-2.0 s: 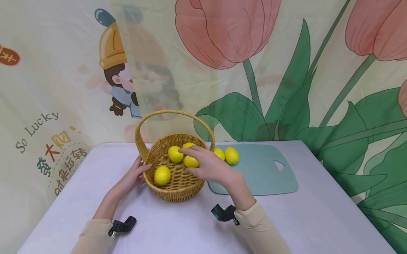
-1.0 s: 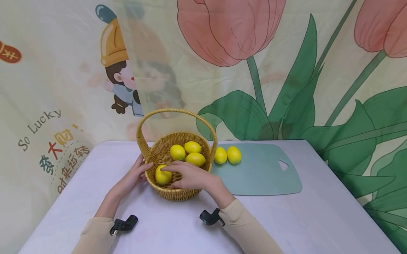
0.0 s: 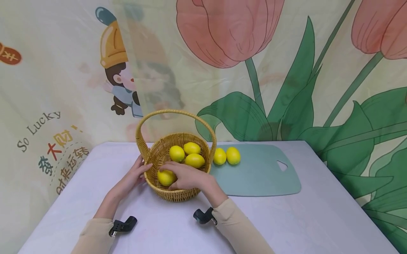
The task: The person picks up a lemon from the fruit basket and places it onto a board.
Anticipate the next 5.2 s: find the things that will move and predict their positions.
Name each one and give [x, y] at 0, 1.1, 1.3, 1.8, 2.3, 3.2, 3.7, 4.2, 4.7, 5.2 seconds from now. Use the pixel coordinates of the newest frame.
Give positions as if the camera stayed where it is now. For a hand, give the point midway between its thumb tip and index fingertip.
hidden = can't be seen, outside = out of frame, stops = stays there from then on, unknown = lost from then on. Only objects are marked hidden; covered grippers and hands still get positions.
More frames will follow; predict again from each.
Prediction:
yellow lemon: [167, 177] [171, 179] [171, 179] [176, 172] [193, 170] [221, 156] [236, 148] [251, 145] [251, 153] [249, 157]
right hand: [162, 180] [164, 181] [162, 181] [168, 177] [184, 174] [211, 157] [227, 148] [241, 145] [244, 151] [243, 155]

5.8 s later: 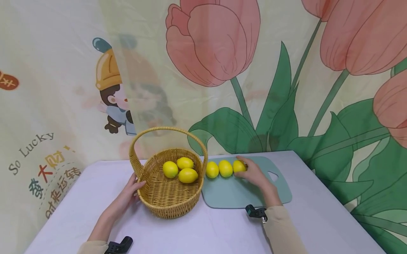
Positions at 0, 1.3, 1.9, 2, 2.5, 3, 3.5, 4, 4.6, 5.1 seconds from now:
yellow lemon: [188, 176] [188, 176] [188, 176] [188, 176] [188, 176] [188, 176] [184, 177] [182, 178] [180, 183] [179, 185]
right hand: [235, 165] [237, 155] [225, 158] [222, 160] [203, 170] [184, 179] [175, 180] [175, 179] [178, 184] [176, 187]

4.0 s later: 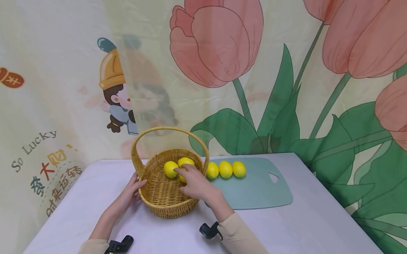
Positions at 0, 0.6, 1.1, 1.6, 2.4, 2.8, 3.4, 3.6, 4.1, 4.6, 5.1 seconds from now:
yellow lemon: [183, 179] [181, 183] [179, 185] [179, 182] [187, 174] [196, 167] [210, 162] [215, 160] [221, 163] [219, 175] [218, 185]
right hand: [176, 179] [178, 184] [177, 187] [173, 184] [181, 176] [191, 169] [204, 163] [209, 161] [215, 164] [214, 177] [213, 186]

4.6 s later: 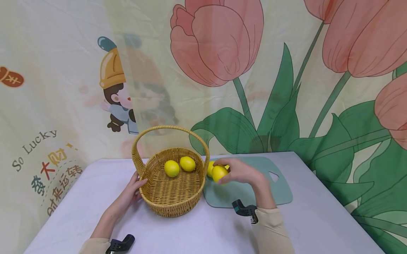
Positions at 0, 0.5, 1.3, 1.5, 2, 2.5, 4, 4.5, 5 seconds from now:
yellow lemon: [220, 174] [219, 184] stops
right hand: [215, 176] [213, 185] [210, 188] [209, 189] [210, 186] [213, 182] [185, 175] [179, 175] [180, 169]

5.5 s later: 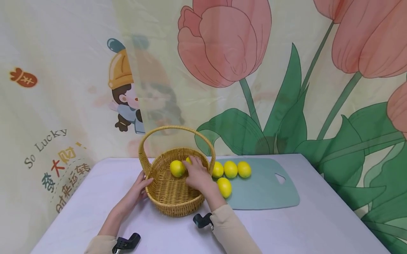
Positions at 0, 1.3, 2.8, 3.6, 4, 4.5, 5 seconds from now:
yellow lemon: [189, 162] [189, 176] [187, 188] [199, 185] [211, 182] [227, 181] [234, 181]
right hand: [185, 170] [186, 176] [180, 192] [191, 187] [202, 186] [221, 184] [230, 184]

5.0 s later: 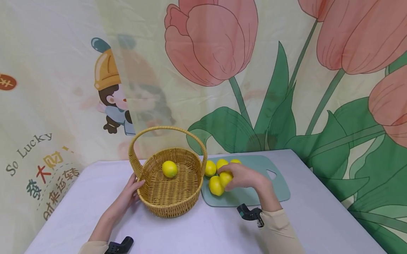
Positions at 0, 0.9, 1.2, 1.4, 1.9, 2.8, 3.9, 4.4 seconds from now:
right hand: [222, 183] [226, 187] [225, 186] [225, 186] [226, 185] [217, 178] [183, 180] [177, 177]

